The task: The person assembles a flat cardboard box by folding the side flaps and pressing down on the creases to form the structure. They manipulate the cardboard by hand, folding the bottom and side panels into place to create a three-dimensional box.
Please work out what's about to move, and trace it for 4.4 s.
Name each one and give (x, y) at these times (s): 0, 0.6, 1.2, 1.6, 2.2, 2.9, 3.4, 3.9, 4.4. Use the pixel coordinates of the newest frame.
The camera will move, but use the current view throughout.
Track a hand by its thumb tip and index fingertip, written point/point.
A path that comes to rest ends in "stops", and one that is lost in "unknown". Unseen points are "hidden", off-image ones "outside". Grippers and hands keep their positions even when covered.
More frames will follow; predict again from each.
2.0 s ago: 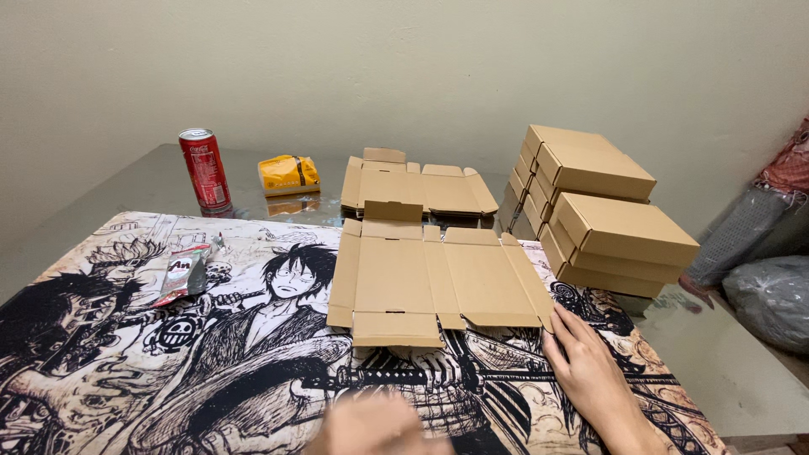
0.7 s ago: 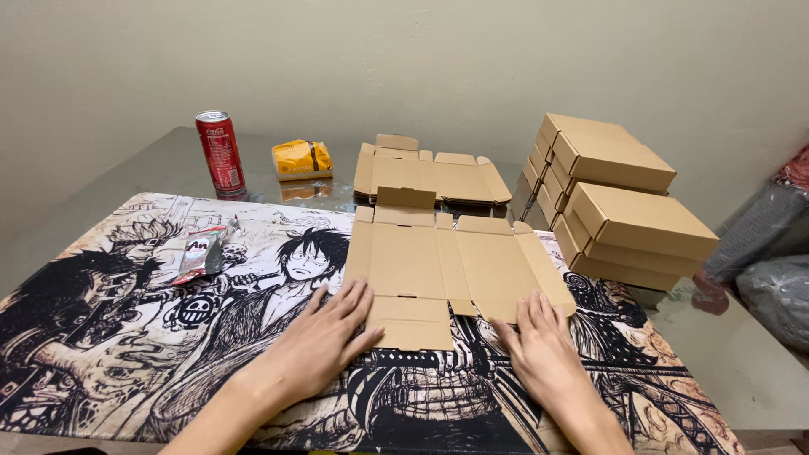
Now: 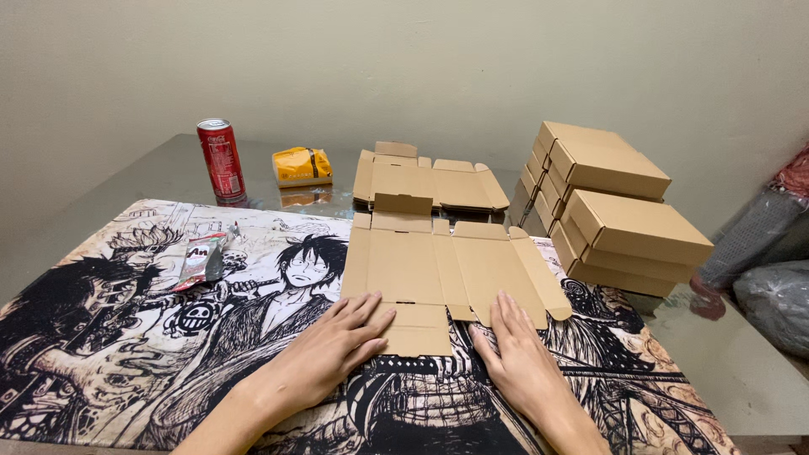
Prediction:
flat brown cardboard box blank: (447, 276) (446, 275) (447, 276) (447, 276) (447, 276) (418, 299) (415, 308) (428, 316) (434, 304)
left hand: (386, 352)/(396, 314) (390, 354)/(398, 315) (388, 352)/(401, 318) (386, 354)/(400, 317) (392, 356)/(403, 321) (457, 439)/(438, 387) (348, 319)/(351, 288) (359, 345)/(336, 362) (361, 334)/(365, 308)
right hand: (472, 336)/(496, 302) (457, 338)/(475, 296) (446, 348)/(451, 310) (428, 348)/(450, 303) (430, 358)/(435, 326) (443, 382)/(484, 394) (477, 414)/(489, 360) (496, 421)/(524, 368) (528, 340)/(518, 308)

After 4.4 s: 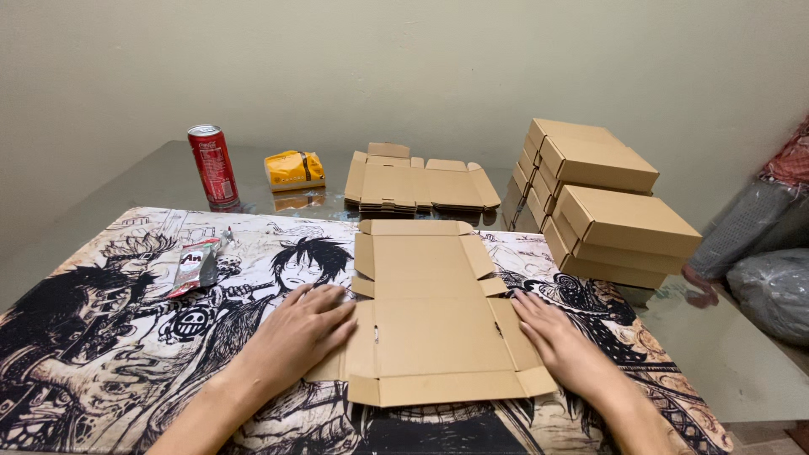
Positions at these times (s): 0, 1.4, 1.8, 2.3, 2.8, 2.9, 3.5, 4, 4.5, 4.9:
left hand: (356, 335)/(359, 310) (368, 346)/(361, 303) (379, 337)/(364, 296) (376, 341)/(376, 300) (377, 342)/(377, 310) (377, 342)/(377, 312) (379, 367)/(379, 309) (374, 363)/(394, 325) (379, 367)/(394, 324) (385, 376)/(380, 337)
right hand: (523, 336)/(512, 305) (486, 326)/(481, 306) (482, 330)/(482, 306) (485, 331)/(479, 307) (474, 340)/(482, 322) (477, 346)/(480, 324) (489, 363)/(479, 332) (488, 388)/(478, 324) (477, 365)/(482, 311) (491, 378)/(481, 321)

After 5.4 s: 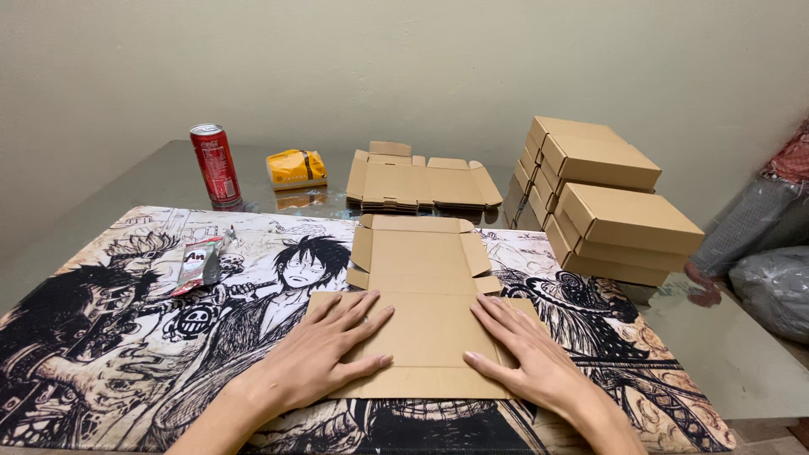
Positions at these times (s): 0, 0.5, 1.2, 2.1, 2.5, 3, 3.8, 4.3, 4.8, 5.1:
flat brown cardboard box blank: (422, 298) (420, 298) (421, 298) (408, 303) (407, 292) (400, 281) (394, 273) (399, 271) (401, 272) (400, 284)
left hand: (389, 369)/(395, 311) (391, 369)/(395, 313) (390, 363)/(379, 301) (391, 383)/(384, 314) (390, 363)/(383, 304) (377, 335)/(377, 294) (379, 324)/(375, 284) (378, 321)/(380, 285) (380, 324)/(382, 282) (403, 359)/(391, 300)
right hand: (469, 366)/(473, 309) (440, 361)/(466, 300) (397, 359)/(400, 308) (416, 381)/(399, 319) (390, 374)/(385, 302) (390, 343)/(379, 289) (408, 296)/(424, 265) (514, 252)/(505, 249) (436, 281)/(458, 249) (430, 293)/(451, 267)

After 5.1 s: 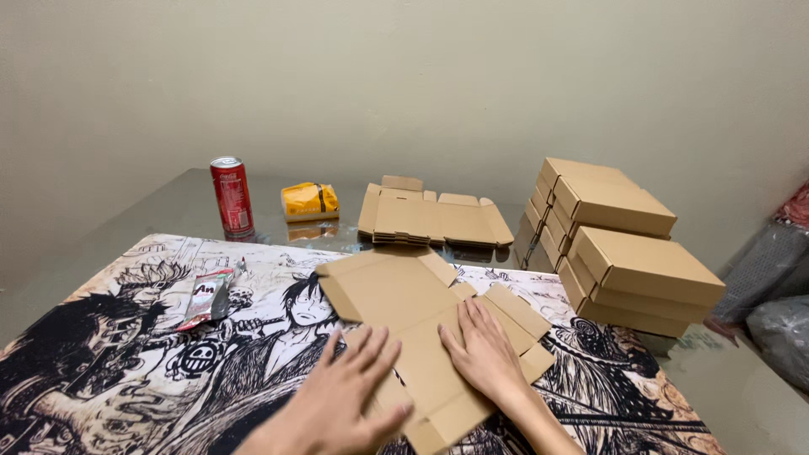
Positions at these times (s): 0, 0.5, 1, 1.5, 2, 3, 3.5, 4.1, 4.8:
flat brown cardboard box blank: (410, 324) (442, 338) (446, 339) stops
left hand: (413, 409)/(401, 342) (438, 428)/(448, 417) (406, 313)/(389, 284) (404, 313)/(389, 284) (398, 313)/(388, 285) (402, 308)/(389, 284) (397, 308)/(382, 286) (415, 342)/(392, 303) (411, 345)/(399, 306)
right hand: (441, 334)/(462, 307) (438, 319)/(452, 300) (436, 323)/(447, 296) (415, 321)/(421, 296) (399, 317)/(407, 292) (407, 314)/(413, 290) (412, 313)/(427, 287) (419, 312)/(440, 285) (419, 320)/(439, 295)

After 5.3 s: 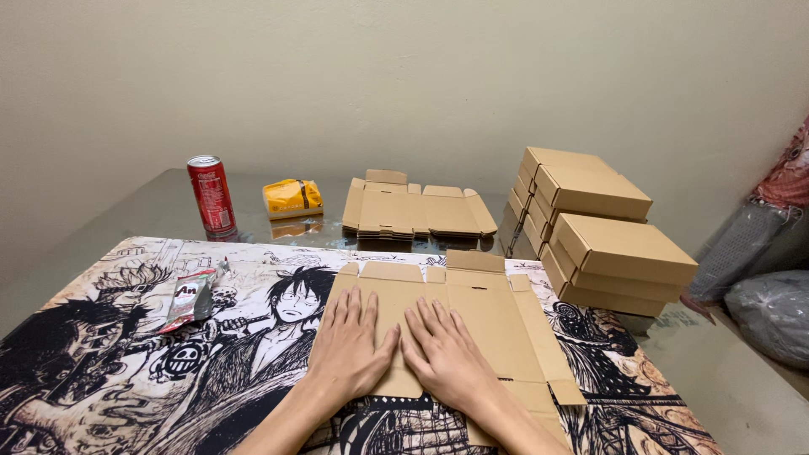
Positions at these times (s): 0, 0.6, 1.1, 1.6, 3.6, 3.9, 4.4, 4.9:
left hand: (400, 332)/(374, 295) (403, 330)/(372, 295) (464, 370)/(450, 318) (462, 381)/(459, 319) (561, 387)/(520, 376) (562, 387)/(523, 367) (595, 409)/(549, 411) (585, 407)/(549, 404)
right hand: (404, 351)/(406, 316) (447, 367)/(444, 332) (463, 362)/(452, 328) (455, 358)/(455, 329) (546, 404)/(621, 414) (447, 356)/(441, 318) (448, 358)/(442, 321) (452, 365)/(447, 330)

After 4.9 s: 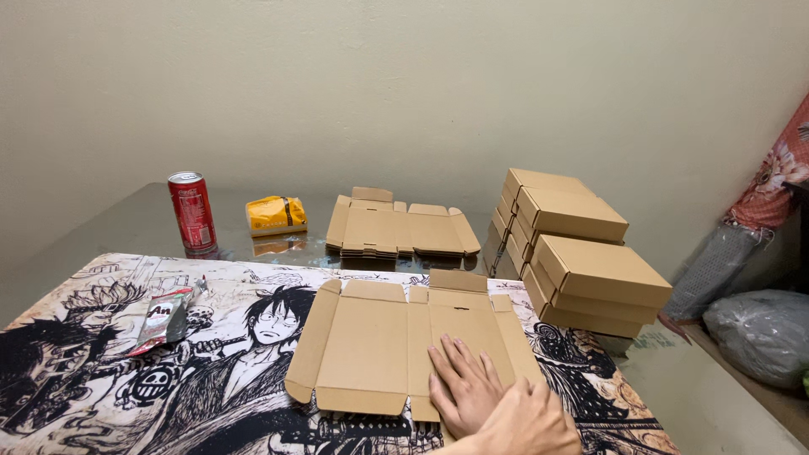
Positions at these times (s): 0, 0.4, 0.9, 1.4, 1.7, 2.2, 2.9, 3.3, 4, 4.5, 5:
left hand: (562, 426)/(527, 423) (577, 435)/(539, 438) (458, 315)/(447, 305) (439, 331)/(434, 312) (437, 331)/(432, 312) (436, 332)/(433, 311) (437, 327)/(431, 309) (438, 326)/(432, 306) (433, 320)/(426, 305) (431, 323)/(426, 304) (397, 324)/(399, 306)
right hand: (431, 383)/(427, 348) (427, 380)/(422, 343) (431, 391)/(428, 364) (450, 341)/(463, 317) (447, 310)/(456, 296) (439, 300)/(455, 287) (438, 305)/(457, 292) (435, 299)/(457, 287) (445, 316)/(459, 303) (452, 321)/(479, 306) (473, 325)/(482, 307)

